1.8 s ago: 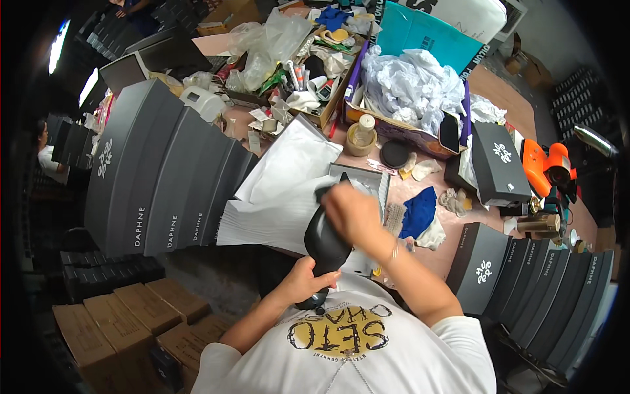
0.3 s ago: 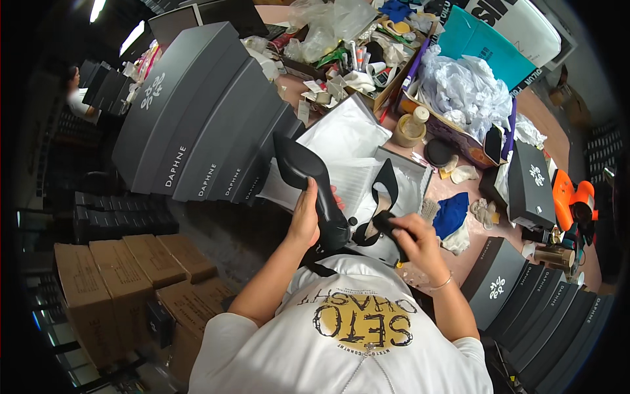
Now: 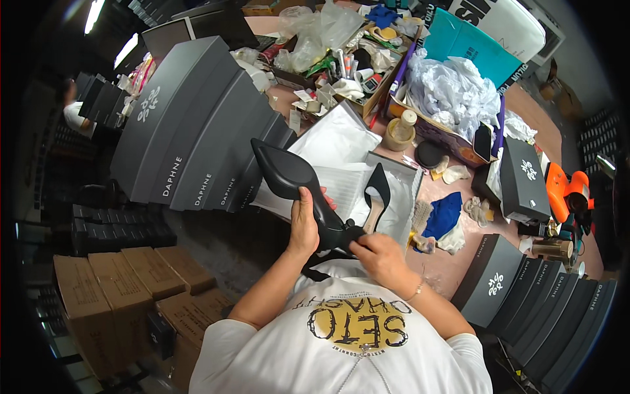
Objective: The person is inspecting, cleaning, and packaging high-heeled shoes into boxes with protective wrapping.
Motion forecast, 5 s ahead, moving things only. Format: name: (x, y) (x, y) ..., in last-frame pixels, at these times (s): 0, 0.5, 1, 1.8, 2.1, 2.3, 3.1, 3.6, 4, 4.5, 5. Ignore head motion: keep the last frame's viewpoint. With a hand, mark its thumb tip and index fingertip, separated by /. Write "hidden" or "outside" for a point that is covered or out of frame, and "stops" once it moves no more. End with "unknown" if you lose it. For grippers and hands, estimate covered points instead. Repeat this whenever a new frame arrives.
black pointed high-heeled shoe: (303, 191) (308, 184) (316, 178) (317, 179) (325, 187) (338, 194) (391, 206) (399, 208) (378, 206) (360, 181) (337, 165)
black cleaning cloth: (356, 234) (366, 213) (376, 205) (354, 211) (412, 206) (407, 217) (370, 190) (372, 192) (351, 190) (361, 218) (378, 237)
left hand: (298, 186)/(325, 190) (291, 175)/(326, 183) (313, 165)/(324, 165) (320, 172)/(320, 164) (317, 188)/(346, 184) (326, 207)/(361, 205) (355, 194)/(373, 192) (349, 221)/(360, 236) (350, 212)/(370, 225) (334, 206)/(347, 206) (311, 194)/(324, 192)
right hand: (363, 254)/(352, 240) (377, 231)/(371, 211) (382, 222)/(381, 203) (351, 228)/(356, 207) (412, 209)/(416, 196) (408, 219)/(413, 207) (379, 211)/(381, 198) (390, 206)/(389, 190) (372, 215)/(370, 192) (376, 235)/(374, 217) (386, 236)/(377, 229)

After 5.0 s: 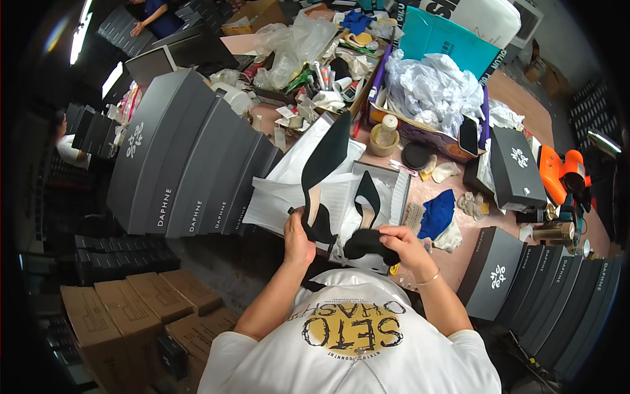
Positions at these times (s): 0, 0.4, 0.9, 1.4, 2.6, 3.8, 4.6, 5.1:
black pointed high-heeled shoe: (320, 179) (346, 201) (315, 201) (315, 196) stops
black pointed high-heeled shoe: (366, 205) (366, 205) (363, 213) (372, 203) (340, 236) (404, 233) (442, 249) (392, 262)
black cleaning cloth: (369, 245) (348, 266) (432, 231) stops
white translucent shoe bag: (385, 199) (385, 199) (385, 199) (385, 199) (385, 199) (367, 217) (379, 217) (375, 226)
left hand: (300, 210)/(311, 206) (309, 211)/(319, 210) (295, 226)/(309, 222) (321, 228)/(334, 221) (339, 232)/(345, 230) (355, 206)/(362, 192) (346, 192)/(344, 183) (335, 240)/(341, 215)
right hand: (377, 244)/(367, 237) (357, 259)/(345, 253) (362, 232)/(377, 205) (369, 236)/(395, 200) (367, 248)/(360, 230) (389, 277)/(397, 239) (464, 293)/(423, 253) (391, 286)/(392, 253)

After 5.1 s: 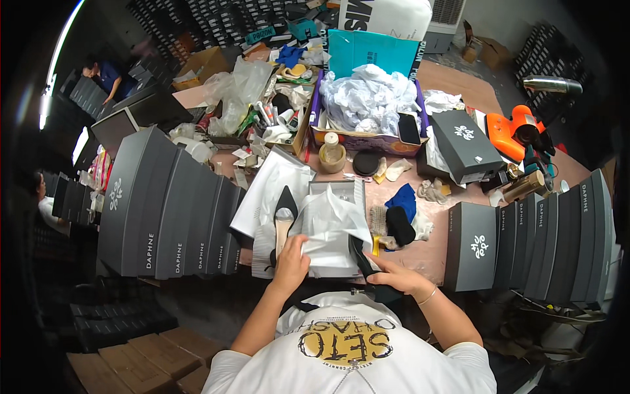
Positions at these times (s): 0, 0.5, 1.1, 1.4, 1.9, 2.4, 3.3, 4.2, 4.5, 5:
black pointed high-heeled shoe: (283, 225) (283, 225) (283, 225) (281, 225) (288, 229) (291, 231) (361, 209) (361, 232) (364, 262) (347, 263)
black pointed high-heeled shoe: (362, 259) (374, 273) hidden hidden hidden hidden hidden hidden hidden hidden
white translucent shoe bag: (333, 229) (378, 221) (433, 241) (446, 250) stops
white translucent shoe bag: (280, 178) (280, 178) (280, 178) (280, 178) (280, 178) (280, 178) (287, 187) (294, 187) (308, 210) (342, 215)
left hand: (306, 255)/(305, 230) (357, 263)/(365, 249) (369, 286)/(379, 272) (278, 240)/(276, 239) (292, 241)/(284, 237) (287, 241)/(297, 237) (281, 180)/(277, 169) (274, 196)/(278, 186) (317, 240)/(325, 232) (313, 239)/(325, 234)
right hand: (369, 282)/(364, 253) (376, 268)/(371, 251) (413, 263)/(416, 251) (374, 259)/(374, 253) (314, 268)/(311, 264) (305, 266)/(292, 254) (393, 252)/(363, 246) (398, 274)/(363, 266) (398, 290)/(367, 286) (379, 289)/(355, 292)

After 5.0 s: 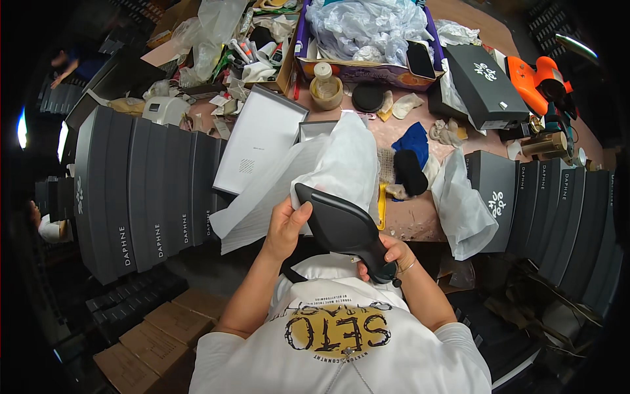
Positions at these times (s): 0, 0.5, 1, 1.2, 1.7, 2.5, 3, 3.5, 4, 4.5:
black pointed high-heeled shoe: (350, 230) (346, 225) (379, 214) (384, 212) (344, 199) (329, 198) (321, 196) (347, 196) (295, 170) (323, 191)
black cleaning cloth: (411, 172) (411, 172) (411, 172) (411, 172) (411, 172) (333, 183) (343, 240) (334, 136) (408, 152) (408, 152)
white translucent shoe bag: (343, 167) (341, 168) (318, 196) (296, 183) (307, 219) (303, 210) (311, 214) (329, 207) (338, 196) (344, 191)
left hand: (307, 203)/(321, 192) (296, 188)/(310, 190) (301, 182)/(299, 172) (259, 165)/(256, 157) (337, 216)/(340, 208) (344, 232)/(343, 207) (345, 248)/(340, 212) (353, 251)/(352, 216) (330, 208)/(325, 190) (349, 226)/(336, 206)
right hand: (389, 257)/(361, 259) (385, 246)/(358, 252) (409, 235)/(379, 232) (412, 232)/(382, 229) (357, 214)/(339, 214) (352, 214)/(335, 197) (348, 234)/(332, 223) (346, 147)/(337, 139) (383, 197)/(380, 203) (361, 224)/(334, 215)

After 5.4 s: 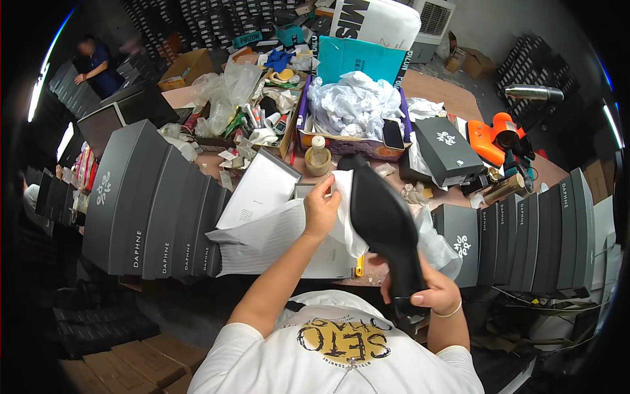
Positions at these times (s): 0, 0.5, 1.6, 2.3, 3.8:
black pointed high-heeled shoe: (390, 236) (377, 257) (348, 247) hidden hidden
white translucent shoe bag: (345, 210) (333, 236) (344, 207) (365, 223) (312, 243)
left hand: (337, 191)/(335, 175) (322, 224)/(330, 212) (338, 231)/(345, 223) (372, 275)/(385, 259) (316, 262)/(324, 251)
right hand: (413, 298)/(390, 242) (390, 279)/(377, 254) (351, 259)/(348, 239) (360, 236)/(356, 223) (346, 250)/(351, 229)

